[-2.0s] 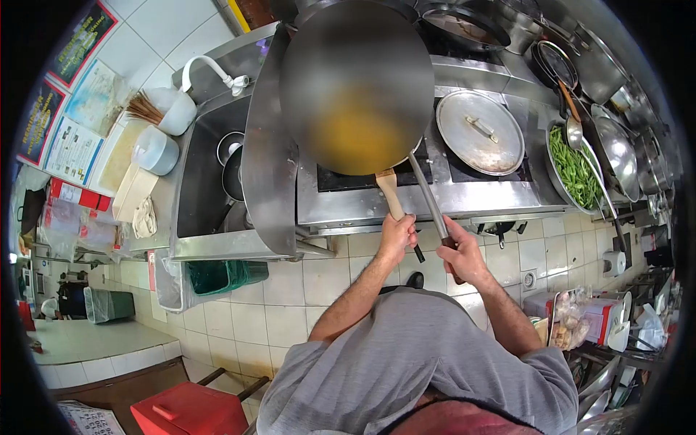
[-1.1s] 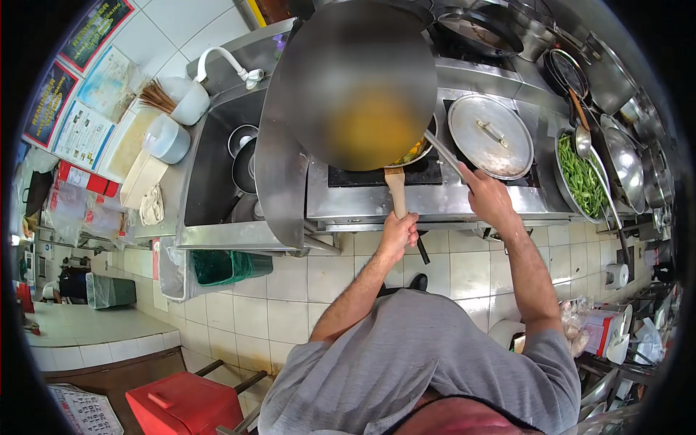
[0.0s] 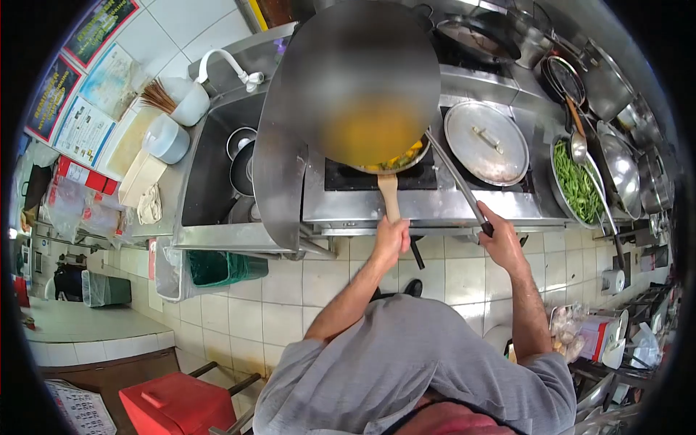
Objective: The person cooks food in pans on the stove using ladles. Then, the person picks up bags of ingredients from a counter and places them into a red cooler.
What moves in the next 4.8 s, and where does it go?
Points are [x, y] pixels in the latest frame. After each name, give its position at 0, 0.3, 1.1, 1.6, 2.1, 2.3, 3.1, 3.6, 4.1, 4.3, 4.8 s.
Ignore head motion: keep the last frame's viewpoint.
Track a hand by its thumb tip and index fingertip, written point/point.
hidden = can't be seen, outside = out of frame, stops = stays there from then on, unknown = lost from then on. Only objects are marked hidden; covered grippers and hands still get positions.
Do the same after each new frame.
long steel ladle with wooden grip: [446, 161] [423, 159] [436, 169] [418, 173] [436, 153] [426, 146] [444, 188] [407, 163] [399, 166] [397, 167] [396, 172]
right hand: [487, 236]/[481, 204] [461, 217]/[455, 188] [484, 250]/[480, 219] [454, 245]/[450, 214] [473, 235]/[470, 206] [461, 214]/[458, 186] [509, 262]/[496, 230] [455, 236]/[451, 205] [442, 243]/[438, 210] [440, 246]/[436, 214] [440, 250]/[436, 218]

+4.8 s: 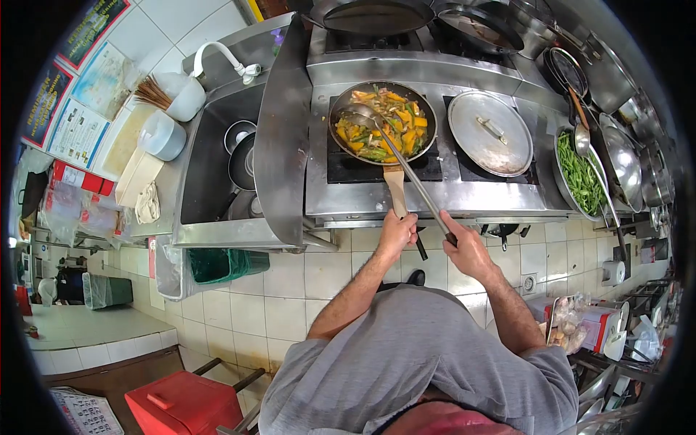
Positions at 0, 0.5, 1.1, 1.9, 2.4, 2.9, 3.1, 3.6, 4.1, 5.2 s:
long steel ladle with wooden grip: [403, 164] [427, 164] [419, 143] [437, 158] [444, 159] [438, 155] [430, 151] [440, 159] [457, 170] [455, 183]
right hand: [449, 244]/[445, 211] [462, 248]/[460, 216] [460, 202]/[450, 172] [454, 240]/[460, 235] [459, 234]/[465, 227] [453, 224]/[459, 216] [452, 218]/[457, 209] [450, 234]/[457, 227] [498, 245]/[503, 213] [518, 248]/[509, 212]

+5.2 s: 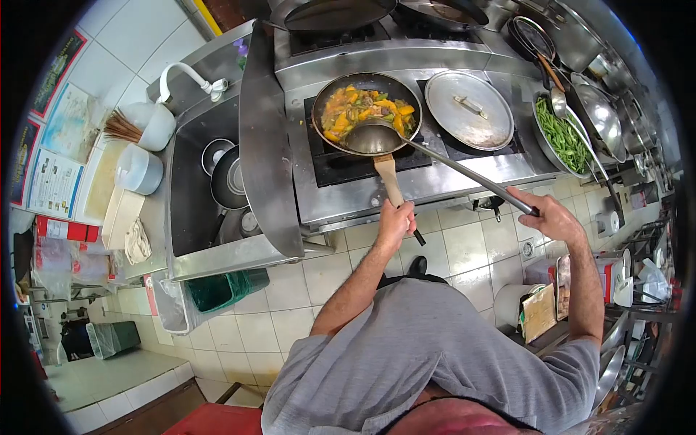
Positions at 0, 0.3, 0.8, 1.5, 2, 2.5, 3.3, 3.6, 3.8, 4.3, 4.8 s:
frying pan with wooden handle: [367, 114] [366, 115] [360, 113] [347, 119] [358, 114] stops
long steel ladle with wooden grip: [451, 165] [440, 148] [426, 151] [602, 82] [623, 53] [599, 36] hidden hidden [560, 15] [462, 115] [432, 101]
left hand: [413, 205]/[408, 206] [412, 202]/[406, 204] [418, 198]/[412, 200] [414, 182]/[385, 175] [425, 155]/[402, 149] [474, 169]/[463, 165] [479, 170]/[468, 161] [481, 186]/[469, 177] [471, 224]/[458, 215] [439, 268]/[422, 263] [471, 215]/[460, 204]
right hand: [523, 218]/[509, 185] [492, 221]/[491, 196] [477, 216]/[476, 199] [625, 142]/[617, 123] [632, 67]/[633, 70] [609, 42]/[611, 45] unknown

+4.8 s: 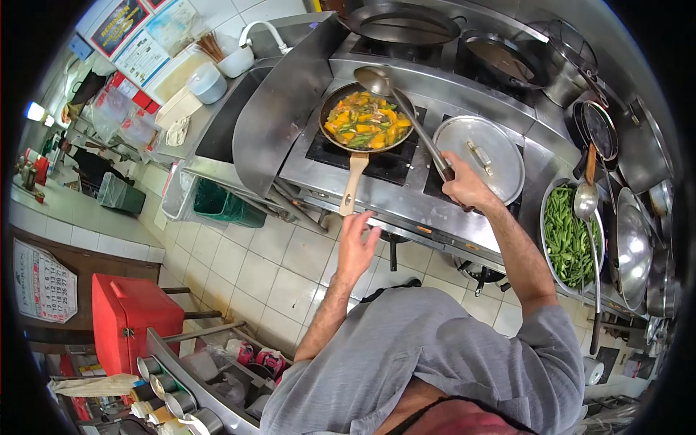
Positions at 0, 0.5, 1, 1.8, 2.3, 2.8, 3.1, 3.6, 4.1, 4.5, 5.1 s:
long steel ladle with wooden grip: [415, 124] [510, 164] [539, 197] [516, 186] [510, 195] stops
round aluminium lid: [480, 160] [480, 160] [476, 163] [362, 113] [369, 115] [411, 180] stops
left hand: [378, 229]/[371, 213] [465, 161]/[469, 150] [479, 156]/[478, 158] [363, 110]/[364, 104] [369, 111]/[369, 101] [460, 278]/[474, 269] outside unknown
right hand: [449, 190]/[443, 157] [530, 234]/[527, 208] [536, 250]/[541, 230] [490, 235]/[502, 224] [403, 398]/[387, 374] outside outside outside outside outside outside

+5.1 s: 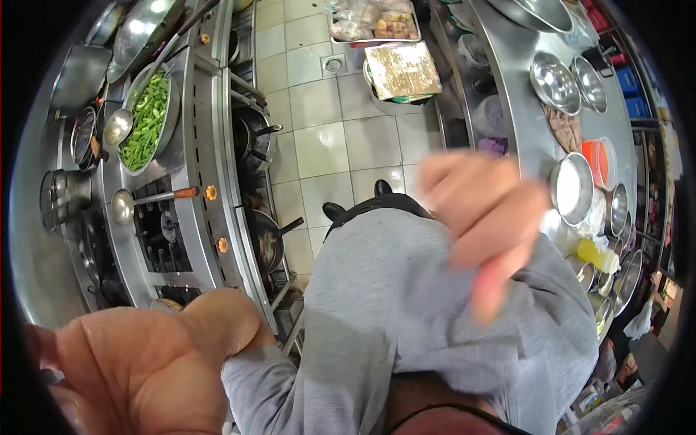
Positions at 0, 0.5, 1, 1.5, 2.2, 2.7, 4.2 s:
small clear bag of raw meat: [345, 32] [345, 32] [345, 32] [345, 32] [345, 32] [339, 30] [291, 31]
right hand: [508, 331]/[475, 263] [659, 297]/[670, 236] outside [366, 3]/outside outside [343, 29]/[342, 29] [292, 14]/[284, 11]

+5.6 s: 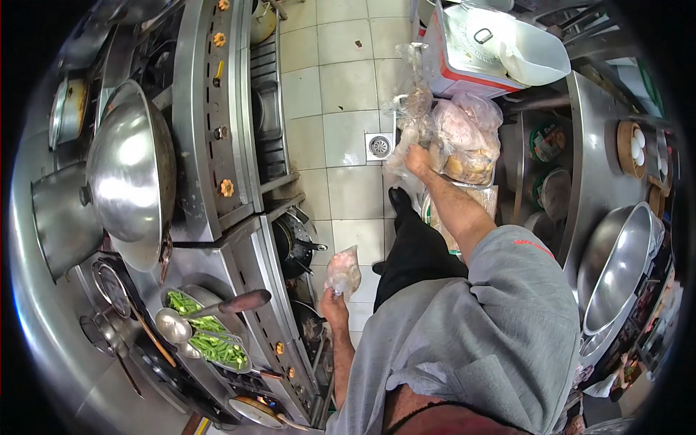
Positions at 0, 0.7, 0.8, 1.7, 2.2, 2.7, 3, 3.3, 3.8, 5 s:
small clear bag of raw meat: [344, 271] [345, 235] [339, 235] [343, 267] [341, 264] [345, 270] [341, 271] [338, 276] [329, 355] outside
clear bag of pale meat: [405, 163] [376, 225] [370, 226] [357, 267] [356, 263] [358, 270] [355, 271] [351, 273] [329, 340] outside
long narrow bag of beige food: [442, 157] [442, 157] [442, 157] [435, 149] [416, 170] [390, 119] [382, 113] [385, 110] [363, 195] outside
clear bag of brownish food: [416, 103] [416, 103] [416, 103] [416, 103] [416, 103] [416, 103] [415, 99] [403, 97] hidden outside
left hand: [342, 291]/[337, 289] [345, 266]/[341, 255] [344, 263]/[335, 250] [345, 284]/[342, 283] [345, 284]/[341, 284] [347, 291]/[345, 290] [345, 293]/[342, 293] [342, 298]/[338, 298] [338, 366]/[336, 368] outside
right hand: [408, 154]/[407, 152] [361, 257]/[362, 254] [357, 266]/[357, 262] [424, 149]/[452, 148] [417, 179]/[420, 167] [400, 135]/[402, 114] [393, 129]/[396, 113] [393, 125]/[395, 106] [373, 210]/[361, 189] outside

